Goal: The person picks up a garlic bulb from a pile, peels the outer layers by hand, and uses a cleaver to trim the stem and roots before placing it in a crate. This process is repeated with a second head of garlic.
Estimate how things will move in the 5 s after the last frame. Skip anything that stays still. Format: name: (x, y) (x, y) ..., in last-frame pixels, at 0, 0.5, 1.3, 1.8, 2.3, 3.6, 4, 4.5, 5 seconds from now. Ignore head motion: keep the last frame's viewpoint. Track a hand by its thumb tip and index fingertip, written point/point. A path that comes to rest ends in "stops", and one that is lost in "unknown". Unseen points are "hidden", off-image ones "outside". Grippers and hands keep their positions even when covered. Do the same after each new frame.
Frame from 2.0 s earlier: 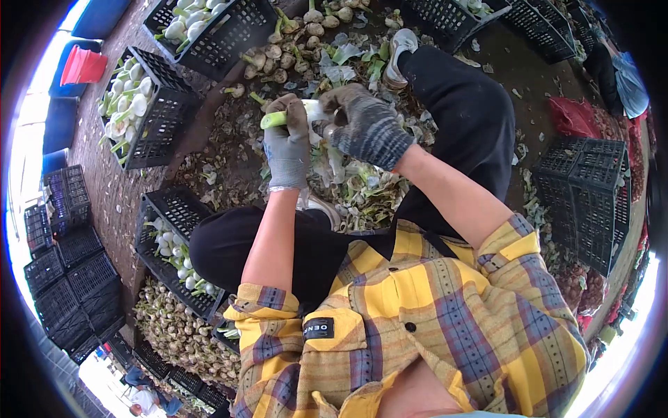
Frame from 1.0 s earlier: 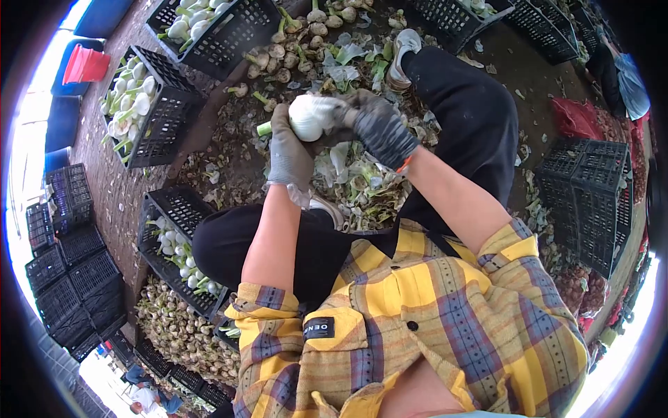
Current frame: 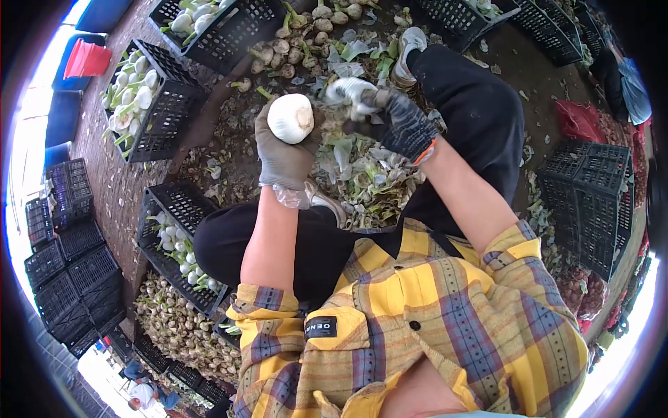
white garlic bulb with green stem: (290, 118) (287, 121) (342, 95) (358, 84) (364, 80) (335, 85) (342, 118) (344, 120) (336, 102)
metal cleaver: hidden hidden hidden (464, 81) (464, 81) (363, 108) (350, 152) (355, 152) (360, 125)
left hand: (263, 108)/(289, 97) (263, 112)/(285, 100) (358, 99)/(333, 79) (372, 92)/(354, 80) (381, 87)/(359, 78) (360, 128)/(318, 78) (359, 144)/(334, 90) (364, 156)/(347, 96) (364, 154)/(325, 91)
right hand: (366, 96)/(351, 96) (346, 143)/(342, 114) (377, 78)/(369, 73) (501, 107)/(503, 110) (468, 116)/(476, 115) (434, 146)/(426, 114) (426, 162)/(404, 131) (423, 157)/(420, 130) (425, 146)/(417, 120)

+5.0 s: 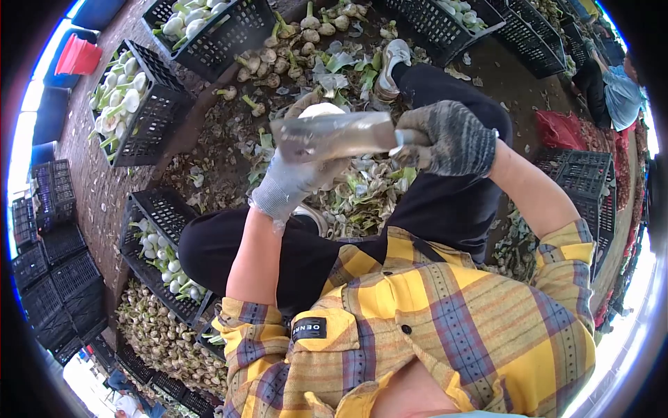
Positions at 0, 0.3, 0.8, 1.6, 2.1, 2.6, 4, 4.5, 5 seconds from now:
white garlic bulb with green stem: (323, 115) (322, 128) (322, 126) (287, 124) hidden hidden hidden hidden hidden
metal cleaver: (344, 137) (325, 159) (323, 158) (351, 84) (349, 88) (353, 64) (296, 28) (340, 29) (327, 93)
white garlic bulb with green stem: hidden hidden hidden hidden hidden (197, 17) (234, 33) (316, 87) (315, 109)
left hand: (348, 166)/(312, 104) (338, 172)/(305, 112) (347, 167)/(312, 108) (287, 108)/(296, 119) (197, 32)/(210, 33) (196, 33)/(185, 29) (249, 41)/(222, 24) (327, 110)/(299, 72) (341, 128)/(312, 86)
right hand: (406, 158)/(399, 133) (397, 170)/(381, 135) (390, 172)/(380, 137) (365, 110)/(365, 124) (345, 108)/(353, 112) (344, 76)/(359, 80) (309, 56)/(312, 44) (333, 66)/(334, 60) (365, 123)/(368, 100)

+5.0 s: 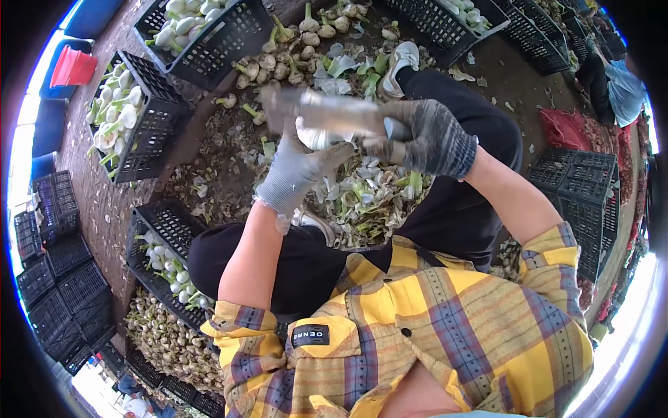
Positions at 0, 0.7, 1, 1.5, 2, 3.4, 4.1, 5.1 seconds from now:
metal cleaver: (334, 115) (328, 161) (338, 146) (367, 80) (375, 71) (401, 59) stops
white garlic bulb with green stem: (322, 130) (333, 130) (327, 126) (289, 117) hidden hidden hidden hidden
dirty unpeeled garlic bulb: (390, 32) (390, 32) (390, 32) (390, 32) (390, 32) (390, 32) (331, 33) (283, 78)
left hand: (350, 152)/(317, 104) (357, 165)/(334, 110) (355, 168)/(329, 110) (292, 107)/(295, 106) (153, 51)/(170, 55) (283, 67)/(288, 70) (301, 58)/(303, 64) (269, 62)/(276, 67)
right hand: (376, 151)/(378, 123) (388, 171)/(374, 139) (394, 159)/(382, 127) (382, 113)/(383, 111) (389, 103)/(386, 104) (406, 41)/(414, 32) (345, 26)/(340, 24) (297, 76)/(286, 68)

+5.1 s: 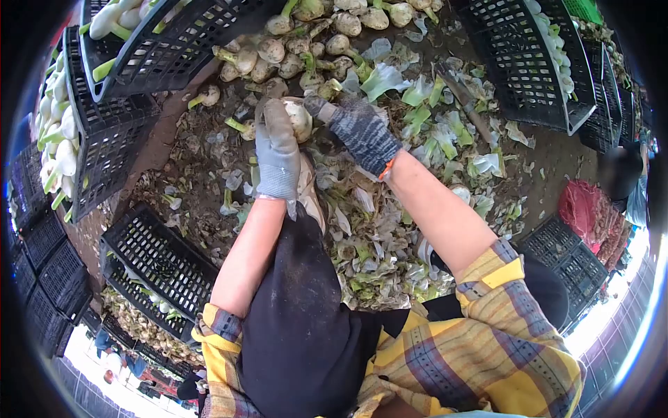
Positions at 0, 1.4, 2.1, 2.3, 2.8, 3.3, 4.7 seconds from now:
dirty unpeeled garlic bulb: (295, 120) (302, 117) (315, 121) (310, 122) (312, 127) (293, 126) (295, 134)
left hand: (274, 100)/(286, 93) (304, 110)/(293, 99) (299, 106)/(301, 101) (311, 113)/(300, 102) (296, 116)/(312, 112) (270, 104)/(295, 108) (301, 114)/(298, 109)
right hand: (321, 123)/(304, 101) (329, 112)/(330, 111) (336, 118)/(338, 114) (340, 109)/(337, 111) (338, 131)/(333, 118) (353, 103)/(345, 100) (327, 133)/(329, 123)

